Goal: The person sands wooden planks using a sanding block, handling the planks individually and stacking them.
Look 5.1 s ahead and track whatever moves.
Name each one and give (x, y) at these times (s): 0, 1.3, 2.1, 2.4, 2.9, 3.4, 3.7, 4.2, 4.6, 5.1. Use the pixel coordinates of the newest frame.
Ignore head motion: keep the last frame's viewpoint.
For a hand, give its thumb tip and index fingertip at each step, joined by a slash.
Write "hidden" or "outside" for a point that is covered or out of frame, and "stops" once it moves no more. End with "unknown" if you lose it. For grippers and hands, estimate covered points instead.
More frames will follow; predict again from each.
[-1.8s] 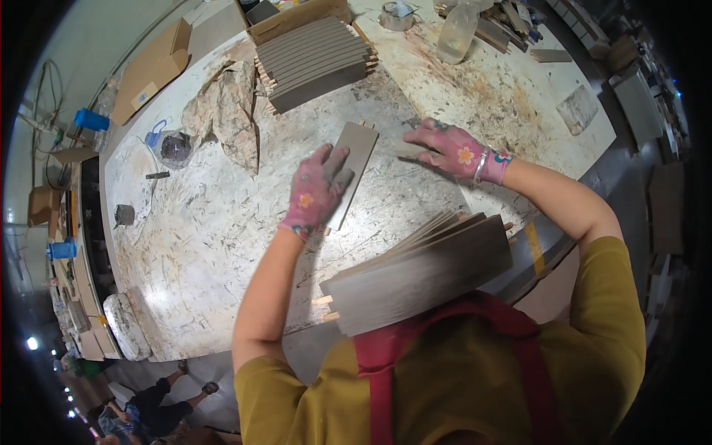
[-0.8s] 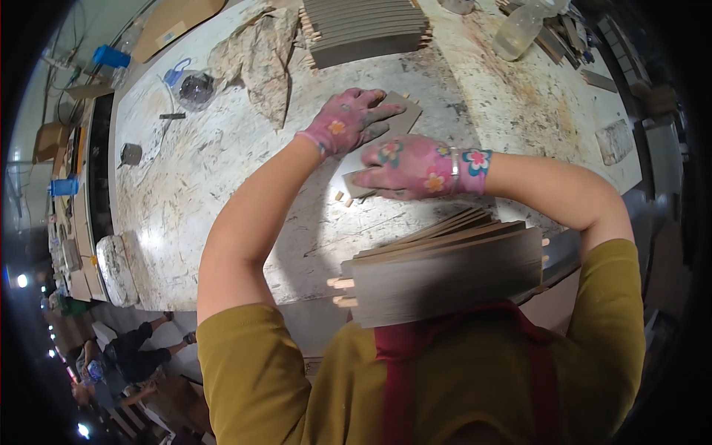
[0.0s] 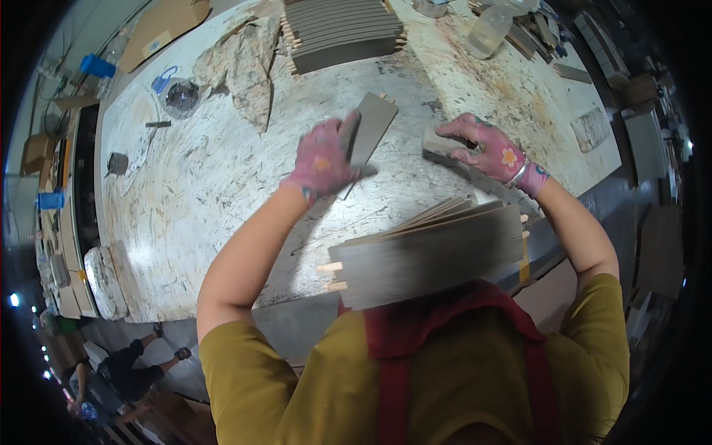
grey sanding block: (443, 145) (481, 142) (465, 128) (445, 121) (440, 99) (427, 120) (400, 101) (326, 103) (428, 80) (340, 117)
grey wooden plank with dowels: (362, 142) (453, 244) (437, 262) stops
grey wooden plank with dowels: hidden hidden (364, 59) (365, 63) (369, 83) (369, 113) (350, 136) (348, 140) (366, 130) (368, 153)
grey wooden plank with dowels: hidden hidden (366, 82) (369, 85) (376, 96) hidden hidden hidden hidden hidden
left hand: (364, 162)/(351, 111) (418, 292)/(450, 210) (343, 99)/(339, 59) (355, 96)/(343, 58) (365, 112)/(350, 70) (375, 141)/(364, 96) (393, 160)/(396, 126) (400, 159)/(400, 127) (344, 162)/(347, 119) (359, 184)/(372, 163)
right hand: (451, 158)/(438, 135) (484, 157)/(483, 132) (470, 131)/(467, 118) (449, 117)/(442, 109) (446, 98)/(441, 91) (428, 130)/(430, 115) (407, 113)/(398, 94) (328, 114)/(319, 105) (434, 83)/(429, 69) (347, 126)/(338, 107)

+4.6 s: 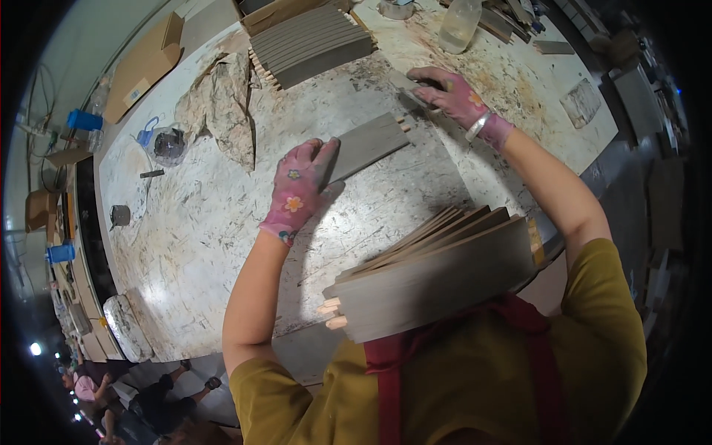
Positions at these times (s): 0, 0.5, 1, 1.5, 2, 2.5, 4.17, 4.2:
grey sanding block: (409, 88) (326, 143) (397, 132) (409, 83) (400, 124) (408, 130) (318, 201) (321, 192)
grey wooden plank with dowels: (354, 150) (360, 173) (364, 169) (354, 144) (362, 152) (365, 175) (359, 145) (359, 146)
grey wooden plank with dowels: hidden hidden (350, 143) (376, 153) (363, 147) (350, 142) (386, 150) (386, 150)
left hand: (337, 186)/(334, 142) (356, 204)/(365, 183) (354, 195)/(356, 169) (325, 154)/(327, 136) (349, 150)/(346, 128) (377, 192)/(382, 153) (335, 137)/(343, 125) (337, 137)/(343, 125)
right hand: (415, 91)/(409, 76) (333, 151)/(322, 132) (407, 145)/(389, 130) (415, 92)/(407, 70) (407, 142)/(401, 118) (414, 139)/(410, 116) (332, 206)/(320, 192) (338, 196)/(326, 184)

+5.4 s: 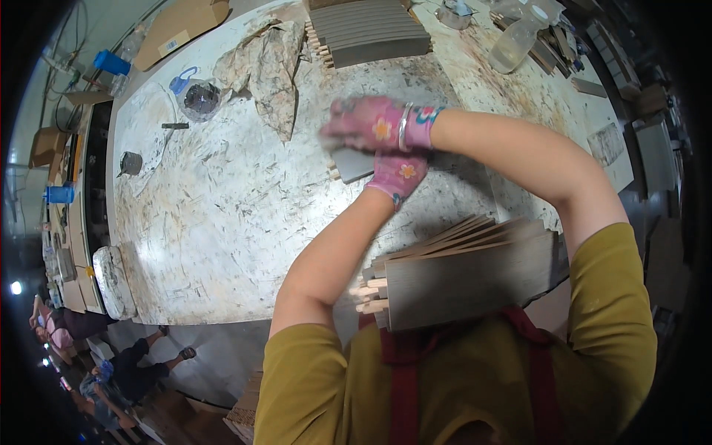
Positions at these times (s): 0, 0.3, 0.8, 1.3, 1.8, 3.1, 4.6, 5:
grey sanding block: (333, 136) (369, 91) (576, 64) (523, 127) (470, 125) (473, 113) (344, 137) (492, 105)
grey wooden plank with dowels: (367, 159) (383, 149) (425, 68) (504, 261) (476, 272) (465, 288) stops
grey wooden plank with dowels: hidden hidden (401, 141) (401, 141) (401, 141) (403, 132) (373, 157) (400, 136)
left hand: (428, 149)/(428, 128) (438, 151)/(438, 119) (421, 115)/(424, 63) (487, 292)/(525, 205) (486, 279)/(530, 228) (388, 156)/(384, 116) (424, 190)/(421, 151) (373, 164)/(360, 123)
right hand: (348, 139)/(325, 133) (385, 99)/(360, 86) (587, 93)/(581, 54) (529, 138)/(520, 111) (491, 129)/(467, 105) (477, 111)/(472, 99) (352, 140)/(338, 123) (491, 111)/(487, 96)

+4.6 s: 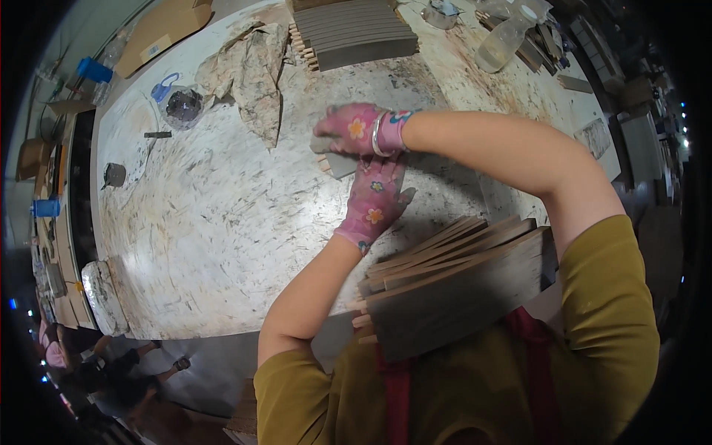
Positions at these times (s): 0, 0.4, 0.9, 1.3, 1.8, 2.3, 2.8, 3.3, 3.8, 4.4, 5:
grey sanding block: (325, 144) (474, 103) (456, 100) (410, 127) (376, 158) (474, 136) (468, 194) (338, 173) (414, 87) (473, 90) (588, 159)
grey wooden plank with dowels: (356, 162) (383, 140) (394, 144) (384, 168) (380, 168) (389, 162) (398, 153) (367, 177) (395, 131) (361, 130) (500, 263)
left hand: (409, 193)/(404, 154) (356, 169)/(341, 128) (342, 171)/(332, 131) (347, 178)/(339, 148) (344, 185)/(348, 159) (314, 178)/(330, 150) (402, 183)/(405, 147) (424, 173)/(422, 151) (391, 147)/(389, 118) (361, 111)/(365, 87) (496, 274)/(515, 212)
right hand: (334, 146)/(319, 129) (473, 110)/(469, 94) (457, 107)/(452, 90) (411, 132)/(402, 105) (398, 172)/(376, 152) (480, 150)/(474, 126) (472, 196)/(458, 177) (354, 171)/(328, 170) (424, 99)/(416, 79) (486, 98)/(477, 75) (598, 180)/(587, 135)

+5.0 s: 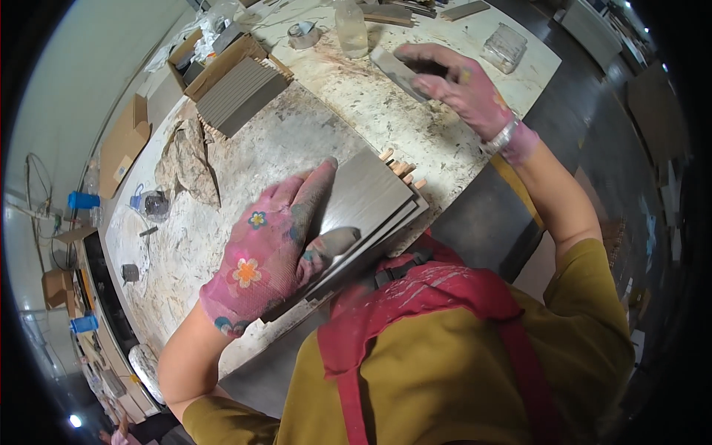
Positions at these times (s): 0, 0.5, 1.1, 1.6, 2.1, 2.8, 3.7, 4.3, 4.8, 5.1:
grey sanding block: (400, 73) (426, 187) hidden hidden hidden hidden hidden (371, 156) stops
grey wooden plank with dowels: (339, 217) (326, 234) (312, 246) (322, 247) (310, 260) (319, 235) (324, 237) stops
stack of grey wooden planks: (362, 245) (362, 245) (346, 255) (344, 255) (341, 260) (342, 252) stops
grey wooden plank with dowels: hidden hidden hidden hidden hidden hidden hidden (255, 119) (269, 159) (268, 161)
grey wooden plank with dowels: hidden hidden hidden hidden hidden hidden hidden (246, 111) (260, 137) (257, 139)
left hand: (333, 227)/(326, 171) (319, 216)/(320, 175) (290, 332)/(233, 244) (267, 316)/(235, 251) (241, 331)/(224, 270) (290, 293)/(271, 286) (233, 143)/(213, 120) (231, 148)/(219, 128) (246, 193)/(228, 159) (256, 194)/(238, 157)
right hand: (414, 83)/(396, 54) (457, 187)/(432, 169) (397, 131)/(366, 108) (391, 212)/(366, 136) (430, 166)/(382, 113) (401, 233)/(382, 175) (390, 161)/(373, 152) (397, 168)/(387, 164) (375, 122)/(371, 114) (388, 131)/(383, 117)

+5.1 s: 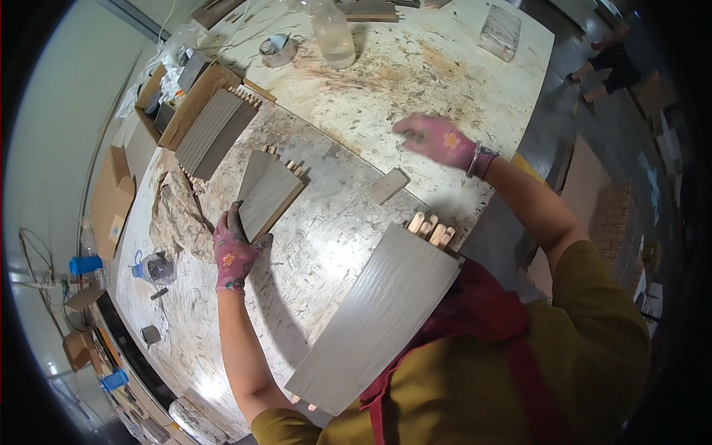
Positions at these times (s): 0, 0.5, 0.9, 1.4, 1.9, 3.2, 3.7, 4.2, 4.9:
grey sanding block: (389, 186) (393, 182) (354, 163) (320, 168) (328, 166) (284, 276) (345, 164) (288, 278) (287, 276)
grey wooden plank with dowels: (270, 200) (283, 209) (302, 198) (315, 210) (300, 221) (307, 204) (306, 214) (310, 200) (310, 200)
grey wooden plank with dowels: (254, 178) (254, 191) stops
left hand: (266, 238)/(237, 202) (289, 243)/(251, 216) (316, 229)/(276, 202) (330, 228)/(296, 198) (334, 220)/(308, 191) (280, 234)/(276, 221) (278, 228)/(275, 230) (284, 237)/(279, 227) (284, 233)/(283, 225)
right hand: (402, 151)/(393, 133) (404, 193)/(394, 169) (368, 176)/(357, 146) (327, 176)/(318, 150) (346, 175)/(329, 151) (308, 262)/(285, 264) (378, 154)/(354, 152) (313, 270)/(287, 270) (312, 270)/(288, 269)

